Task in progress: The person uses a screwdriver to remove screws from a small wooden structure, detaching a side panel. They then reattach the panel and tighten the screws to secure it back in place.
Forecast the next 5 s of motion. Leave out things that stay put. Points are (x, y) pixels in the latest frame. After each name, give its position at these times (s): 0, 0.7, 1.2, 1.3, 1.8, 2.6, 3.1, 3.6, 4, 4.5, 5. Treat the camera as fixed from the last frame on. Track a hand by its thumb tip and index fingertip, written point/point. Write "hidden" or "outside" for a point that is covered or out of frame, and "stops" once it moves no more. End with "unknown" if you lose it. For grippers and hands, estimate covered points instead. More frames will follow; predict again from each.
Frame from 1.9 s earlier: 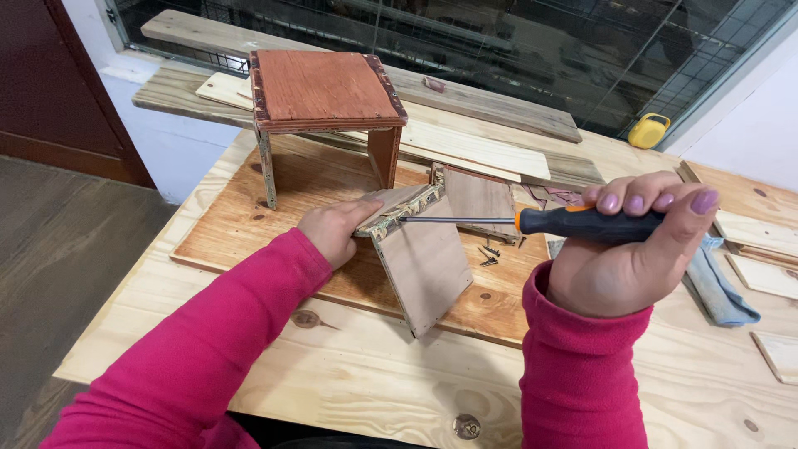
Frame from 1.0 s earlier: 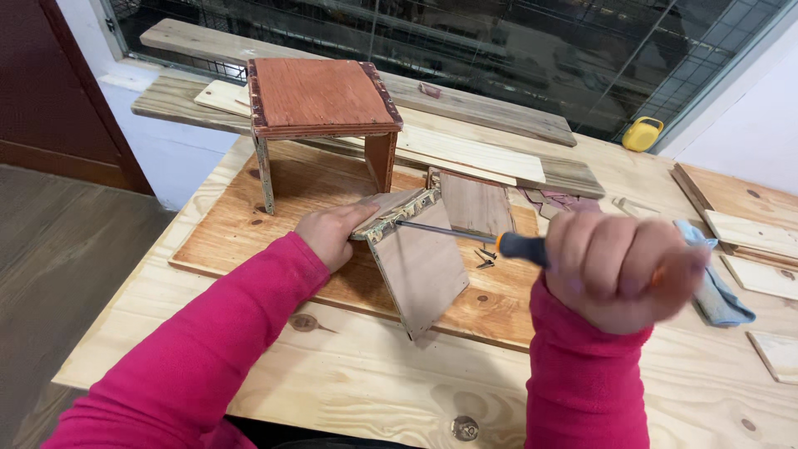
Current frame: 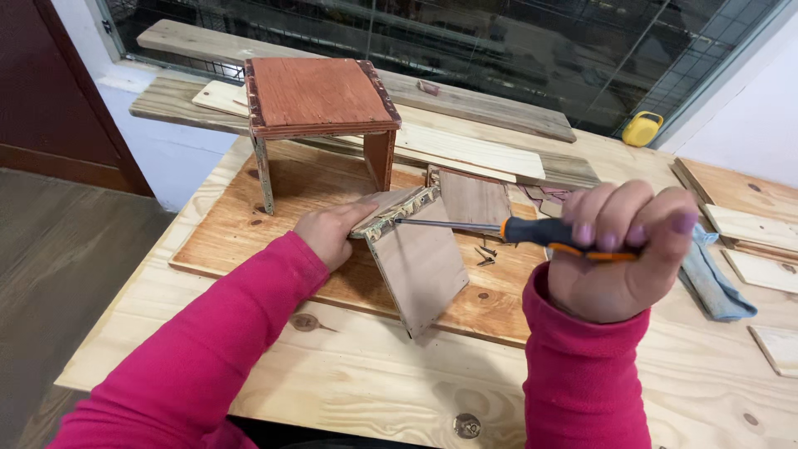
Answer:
black and orange screwdriver: (514, 229) (505, 251) (519, 232) (523, 227) (516, 233) (505, 256) (517, 243) (508, 247) (525, 249) (509, 259) (531, 256)
right hand: (686, 216)/(637, 239) (698, 278)/(628, 307) (700, 216)/(645, 250) (707, 213)/(649, 231) (683, 220)/(649, 242) (693, 298)/(634, 315) (578, 259)/(601, 238) (597, 265)/(568, 282) (577, 264)/(594, 246) (565, 274)/(552, 294) (567, 269)/(591, 256)

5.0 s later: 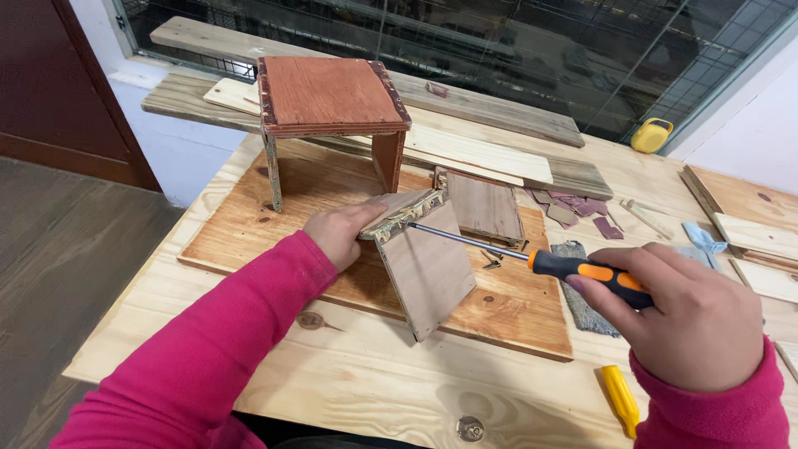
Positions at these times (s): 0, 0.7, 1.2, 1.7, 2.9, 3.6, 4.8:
black and orange screwdriver: (541, 262) (542, 250) (525, 271) (543, 262) (546, 263) (549, 267) (529, 279)
right hand: (578, 275)/(602, 263) (577, 268)/(615, 226) (597, 301)/(573, 305) (594, 287)/(611, 260) (604, 282)/(651, 224) (603, 289)/(635, 233) (607, 316)/(586, 315)

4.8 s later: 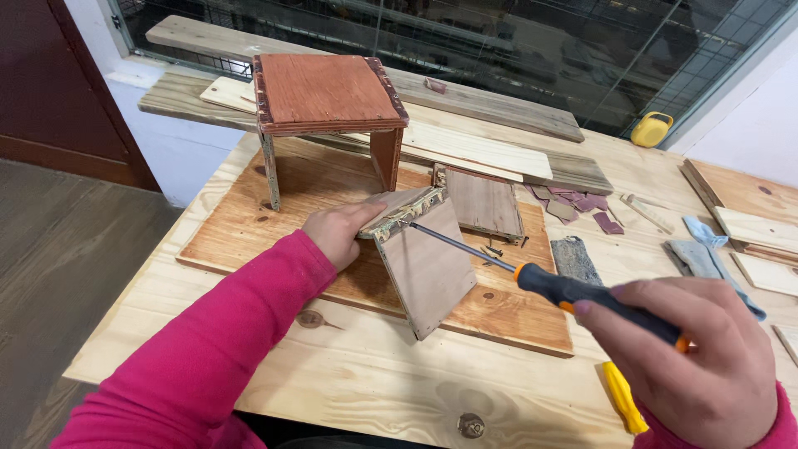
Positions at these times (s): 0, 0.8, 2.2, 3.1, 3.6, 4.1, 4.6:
black and orange screwdriver: (527, 277) (569, 254) (507, 310) (503, 349) (537, 337) (571, 232) (562, 226)
L-shaped joined plywood panels: (414, 251) (416, 252) (433, 241) (433, 241) (433, 241) (429, 256) (413, 257)
left hand: (346, 243)/(382, 206) (350, 245)/(385, 208) (412, 228)/(411, 222) (514, 261)/(507, 269) (469, 237)/(491, 240) (398, 271)/(409, 214) (359, 248)/(404, 221)
right hand: (606, 313)/(585, 312) (628, 292)/(637, 303) (546, 323)/(550, 302) (542, 351)/(541, 328) (581, 344)/(575, 316) (630, 233)/(647, 230) (623, 227)/(644, 225)

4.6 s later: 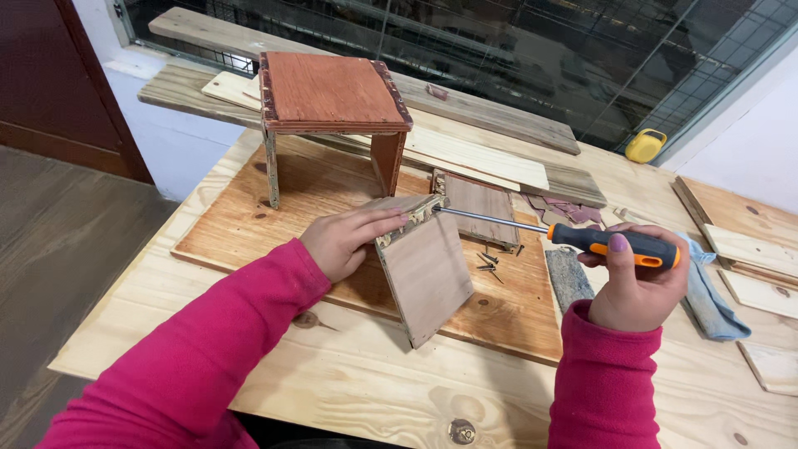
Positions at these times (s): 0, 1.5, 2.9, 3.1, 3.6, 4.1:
black and orange screwdriver: (559, 233) (538, 218) (534, 229) (540, 216) (531, 221) (518, 216)
left hand: (357, 247)/(403, 222) (361, 242)/(405, 229) (356, 238)/(403, 228) (353, 238)/(398, 228) (373, 234)/(403, 229) (380, 234)/(404, 223)
right hand: (618, 236)/(639, 235) (701, 214)/(639, 237) (721, 242)/(640, 268) (705, 203)/(653, 220) (693, 216)/(635, 245) (690, 217)/(612, 231)

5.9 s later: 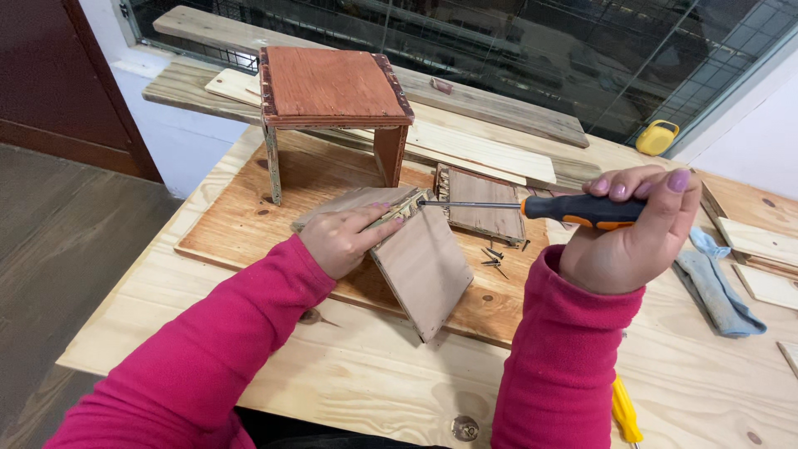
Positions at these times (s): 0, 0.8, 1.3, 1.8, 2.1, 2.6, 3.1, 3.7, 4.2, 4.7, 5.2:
black and orange screwdriver: (532, 207) (529, 216) (520, 221) (509, 234) (525, 210) (518, 226) (516, 225) (524, 207) (519, 207) (516, 204) (507, 208)
L-shaped joined plywood panels: (410, 248) (409, 250) (408, 246) (409, 245) (404, 246) (405, 243) (402, 244) (401, 243) (399, 242) (395, 243) (389, 240)
small dark screw: (420, 203) (420, 205) (417, 201) (424, 201) (423, 201) (422, 198) (424, 199) (427, 199) (422, 199) (405, 197) (401, 194)
left hand: (363, 230)/(400, 220) (358, 233)/(397, 223) (358, 232)/(396, 220) (373, 231)/(394, 224) (369, 231)/(391, 221) (365, 230)/(390, 221) (363, 229)/(387, 219) (359, 230)/(386, 220) (355, 230)/(385, 217) (345, 230)/(384, 213) (333, 228)/(376, 211)
right hand: (682, 179)/(658, 188) (704, 205)/(645, 220) (704, 222)/(627, 251) (654, 276)/(593, 296) (679, 193)/(635, 215) (677, 257)/(613, 277) (663, 248)/(609, 277) (651, 181)/(621, 206) (649, 181)/(613, 204) (652, 175)/(630, 190) (651, 188)/(607, 220)

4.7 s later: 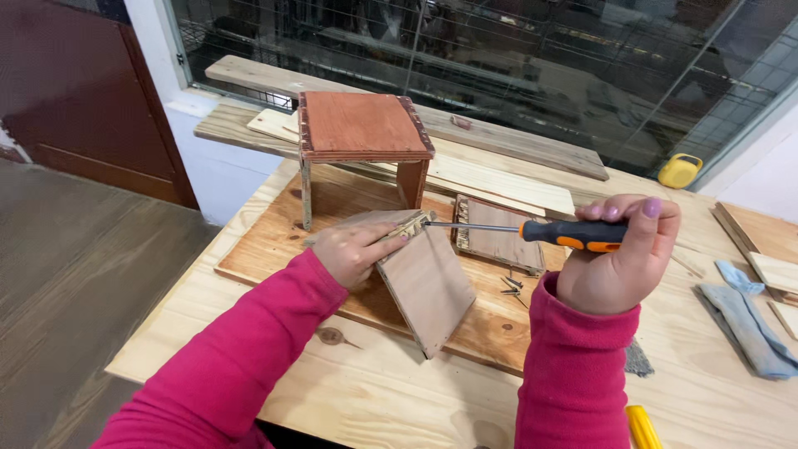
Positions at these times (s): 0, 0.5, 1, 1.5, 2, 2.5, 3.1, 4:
black and orange screwdriver: (530, 231) (521, 234) (488, 259) (509, 226) (525, 232) (520, 234) (514, 237) (511, 248)
right hand: (657, 204)/(637, 218) (655, 216)/(616, 246) (574, 334)/(553, 323) (610, 200)/(602, 214) (660, 225)/(614, 234) (649, 221)/(614, 231) (638, 227)/(609, 246) (695, 277)/(608, 292)

